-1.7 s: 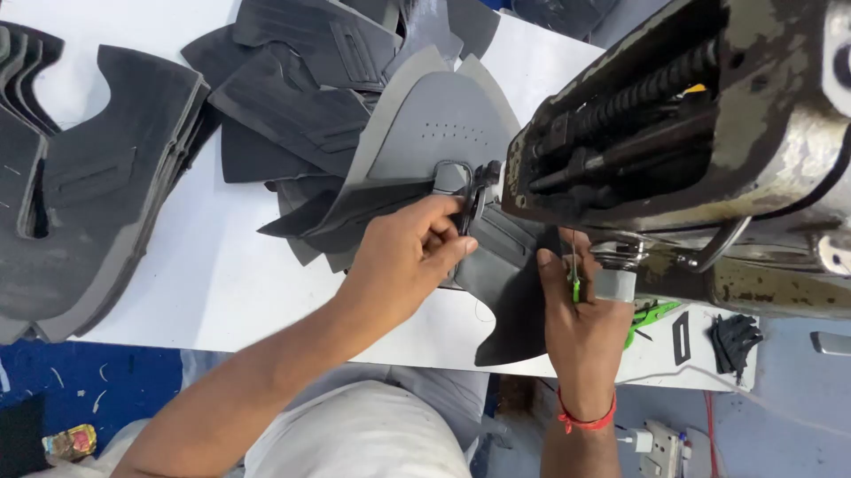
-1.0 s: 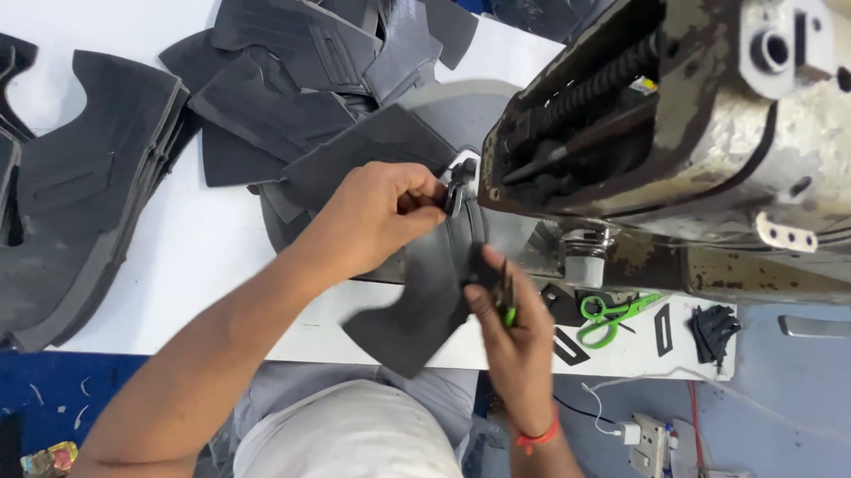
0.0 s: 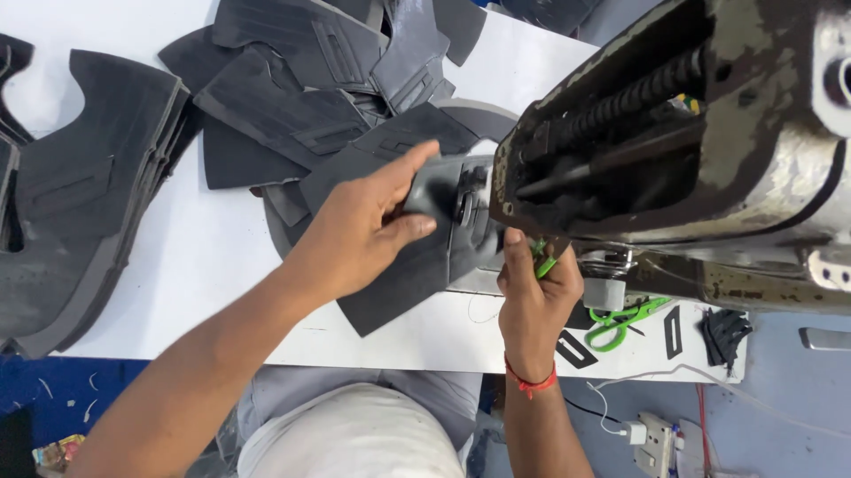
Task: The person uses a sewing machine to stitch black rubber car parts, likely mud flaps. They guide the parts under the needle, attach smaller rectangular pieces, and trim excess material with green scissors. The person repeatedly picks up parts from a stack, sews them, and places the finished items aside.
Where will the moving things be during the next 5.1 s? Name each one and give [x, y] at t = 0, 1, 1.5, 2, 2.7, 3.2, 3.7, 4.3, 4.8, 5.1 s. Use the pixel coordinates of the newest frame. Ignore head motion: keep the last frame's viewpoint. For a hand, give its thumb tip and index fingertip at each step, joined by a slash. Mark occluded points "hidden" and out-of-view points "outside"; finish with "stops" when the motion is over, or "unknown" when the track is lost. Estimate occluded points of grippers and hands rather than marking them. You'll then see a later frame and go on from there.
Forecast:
black shoe-upper panel with grey edge: [410, 212] [406, 163] stops
black shoe-upper panel with grey edge: [66, 219] [66, 219] [38, 191] [29, 278] [460, 395] [445, 385] [443, 389] [440, 380] stops
green-handled thread snips: [545, 259] [539, 237] [557, 264] [582, 303] [569, 415] [523, 397] [559, 380] [526, 379] [507, 391] [505, 389]
small black slotted patch: hidden hidden hidden [542, 286] [506, 368] [466, 362] [455, 361] stops
left hand: [431, 224]/[435, 142] [144, 123]/[127, 95] outside [15, 365]/[8, 322] [460, 359]/[479, 311] [451, 366]/[467, 307] [454, 358]/[467, 310] [459, 358]/[455, 304] [457, 368]/[453, 308] [460, 371]/[455, 311]
right hand: [514, 233]/[513, 234] [541, 243]/[542, 234] [541, 231]/[552, 235] [549, 299]/[550, 293] [522, 402]/[536, 381] [476, 389]/[489, 366] [529, 368]/[526, 345] [491, 373]/[486, 352] [465, 390]/[471, 356] [465, 389]/[471, 355]

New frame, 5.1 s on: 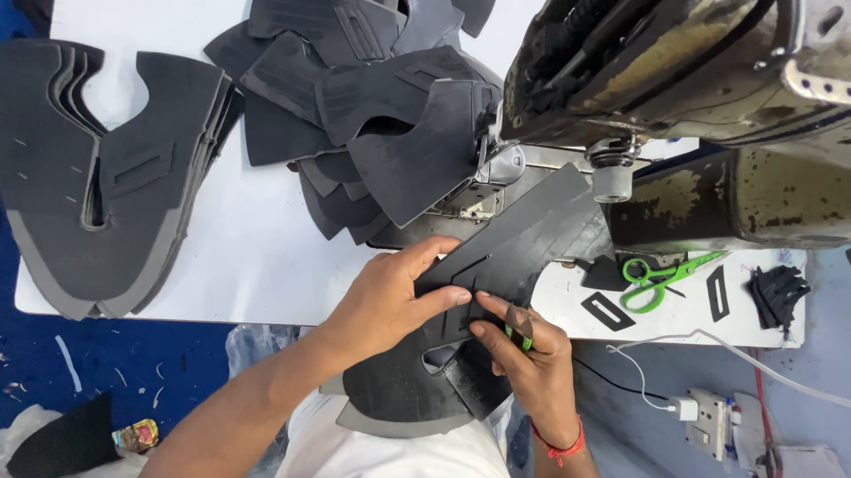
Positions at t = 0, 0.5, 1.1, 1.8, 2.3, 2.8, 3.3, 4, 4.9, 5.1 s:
black shoe-upper panel with grey edge: [406, 133] [406, 133] [406, 133] [406, 133] [406, 133] [406, 133] [406, 133] [308, 60] [278, 134] [276, 28]
black shoe-upper panel with grey edge: [449, 313] [452, 281] [434, 252] [441, 224] [440, 206] [462, 174] [465, 168] [470, 167] [439, 168] [447, 168]
green-handled thread snips: [519, 328] [516, 294] [518, 252] [524, 219] [530, 195] [599, 265] [464, 351] [452, 311] [349, 174] [329, 202]
small black slotted patch: [465, 299] [455, 261] [449, 207] [456, 173] [458, 137] [457, 105] [444, 114] [424, 138] stops
left hand: [466, 295]/[460, 245] [468, 236]/[449, 240] [464, 190]/[442, 201] [477, 187]/[450, 123] [475, 179]/[460, 93] [457, 143]/[442, 100] [419, 140]/[410, 143] [379, 93]/[378, 80] [355, 187]/[350, 187] [307, 127]/[254, 93]
right hand: [479, 331]/[483, 299] [472, 304]/[479, 266] [469, 256]/[480, 221] [479, 218]/[501, 205] [487, 191]/[510, 180] [564, 232]/[580, 227] [433, 356]/[437, 346] [456, 306]/[440, 304] [355, 181]/[358, 201] [342, 204]/[357, 221]

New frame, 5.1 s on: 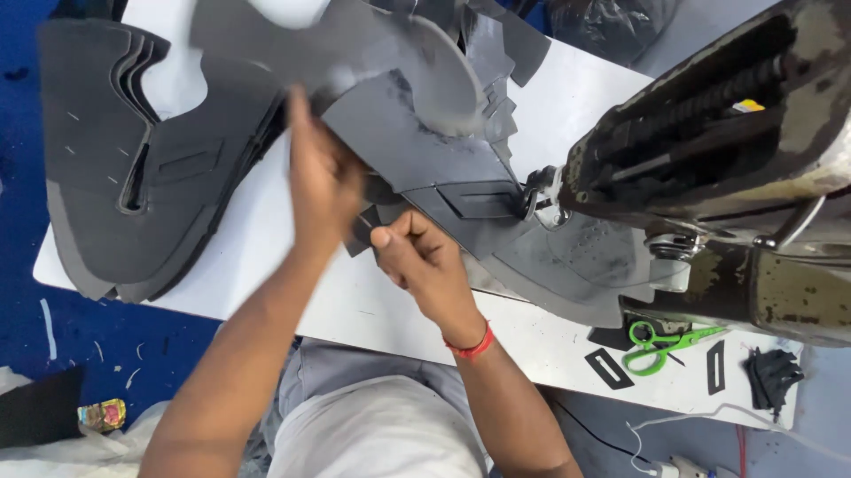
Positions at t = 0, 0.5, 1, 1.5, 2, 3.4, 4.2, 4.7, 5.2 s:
black shoe-upper panel with grey edge: [348, 56] [452, 95] stops
black shoe-upper panel with grey edge: [492, 212] [513, 232] [505, 228] [511, 197] [497, 180] [485, 231] [473, 208] [497, 195] [488, 221]
green-handled thread snips: [372, 228] [523, 309] [555, 291] [564, 275] [575, 294] [589, 255] [610, 267] [624, 275] [548, 318]
small black slotted patch: [479, 199] [494, 203] [513, 222] [529, 186] [528, 177] hidden hidden hidden [545, 76]
left hand: [357, 150]/[314, 112] [499, 221]/[490, 151] [511, 255]/[501, 186] [520, 231]/[502, 153] [502, 173]/[477, 167] [511, 220]/[501, 166] [542, 155]/[586, 127] [521, 250]/[507, 210] [500, 227]/[504, 207]
right hand: [386, 234]/[396, 250] [491, 295]/[520, 249] [526, 281]/[547, 246] [534, 262]/[556, 227] [553, 274]/[574, 241] [559, 240]/[570, 215] [617, 219]/[636, 199] [595, 259]/[620, 240] [511, 307]/[534, 278]

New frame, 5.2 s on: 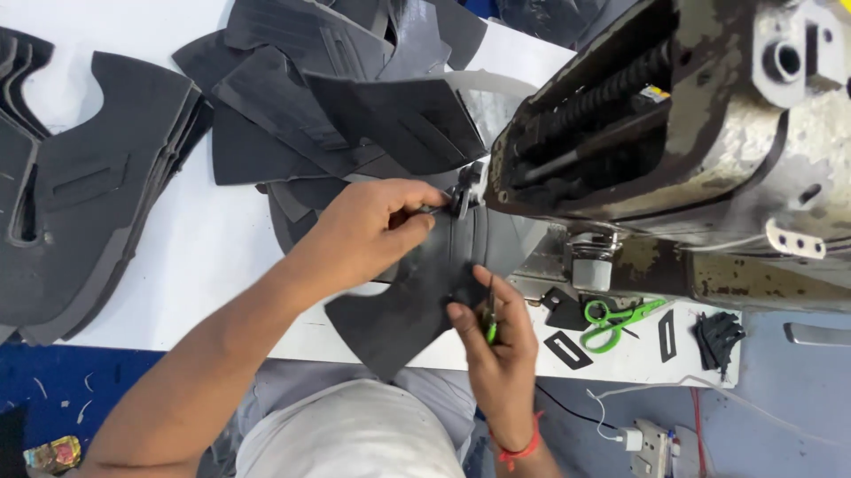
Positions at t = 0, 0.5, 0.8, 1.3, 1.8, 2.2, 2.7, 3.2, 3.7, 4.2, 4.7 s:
black shoe-upper panel with grey edge: [432, 219] [429, 210] [427, 196] [424, 162] stops
green-handled thread snips: [491, 319] [526, 275] [533, 254] [543, 247] [562, 348] [512, 309] [562, 319] [569, 305] [549, 311] [530, 296] [548, 291]
small black slotted patch: [568, 349] [568, 349] [568, 349] [568, 349] [529, 324] [508, 311] [479, 306] stops
black rubber scrap piece: [564, 308] [564, 308] [564, 308] [564, 308] [564, 308] [564, 308] [559, 302] [531, 286] [530, 291] [523, 297] [523, 302]
left hand: [432, 229]/[438, 207] [433, 258]/[419, 176] [434, 231]/[423, 153] [443, 185]/[448, 109] [394, 167]/[377, 99] [252, 270]/[223, 225] [269, 310]/[265, 277] [269, 308]/[266, 279] [273, 310]/[271, 283] stops
right hand: [453, 310]/[475, 278] [497, 269]/[512, 239] [505, 236]/[514, 217] [520, 221]/[517, 234] [547, 335]/[566, 326] [507, 301]/[522, 283] [552, 312]/[571, 304] [561, 299]/[579, 288] [537, 303]/[550, 289] [515, 303]/[529, 272] [527, 284]/[548, 274]

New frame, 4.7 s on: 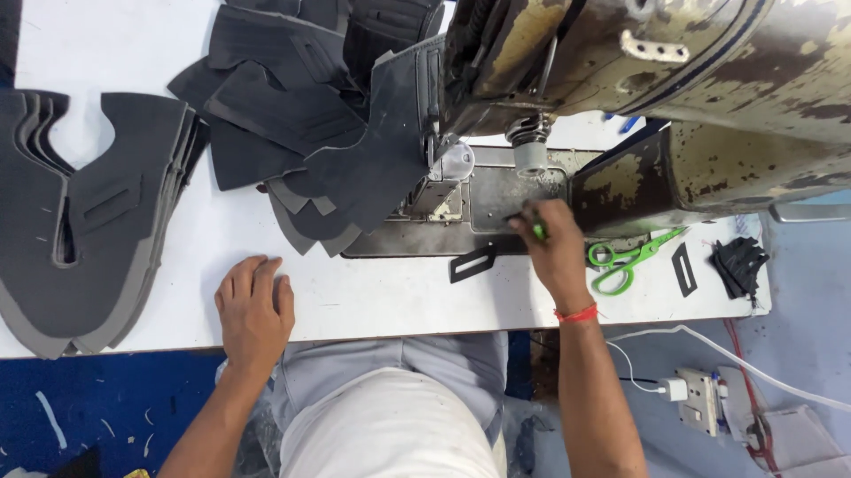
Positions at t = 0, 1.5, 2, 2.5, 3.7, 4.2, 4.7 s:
black shoe-upper panel with grey edge: [77, 232] [76, 225] [99, 289] [413, 286] [421, 297] [419, 297] [415, 272]
green-handled thread snips: [535, 224] [534, 204] [524, 271] [531, 332] [502, 301] [479, 305] [470, 294]
small black slotted patch: [472, 263] [521, 196] [505, 246] [475, 306] [427, 279] [427, 282] [422, 270]
left hand: [286, 283]/[278, 263] [61, 235]/outside [88, 314]/[53, 302] [403, 274]/[411, 233] [416, 281]/[420, 260] [414, 281]/[417, 259] [414, 236]/[406, 219]
right hand: [514, 222]/[531, 208] [526, 185]/[529, 191] [505, 265]/[509, 263] [492, 332]/[500, 315] [477, 301]/[471, 284] [446, 308]/[444, 291] [436, 298]/[437, 268]

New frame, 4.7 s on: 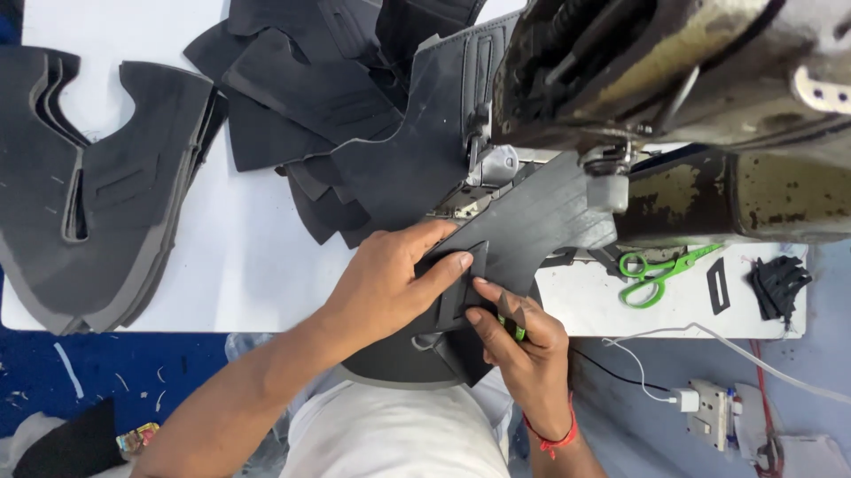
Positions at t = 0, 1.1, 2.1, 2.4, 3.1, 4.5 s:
black shoe-upper panel with grey edge: [452, 285] [428, 234] [447, 251] [443, 238] [430, 237] [438, 181]
green-handled thread snips: [512, 319] [527, 231] [552, 226] [543, 234] [525, 233] [552, 220]
small black slotted patch: [460, 284] [455, 208] [473, 216] [471, 206] [458, 187] [449, 133]
left hand: [466, 260]/[454, 234] [468, 165]/[459, 154] [487, 167]/[473, 156] [486, 164]/[478, 153] [481, 192]/[456, 124] [448, 143]/[440, 103]
right hand: [474, 318]/[479, 286] [478, 230]/[480, 205] [505, 229]/[498, 207] [496, 230]/[495, 206] [480, 227]/[495, 202] [522, 201]/[542, 189]

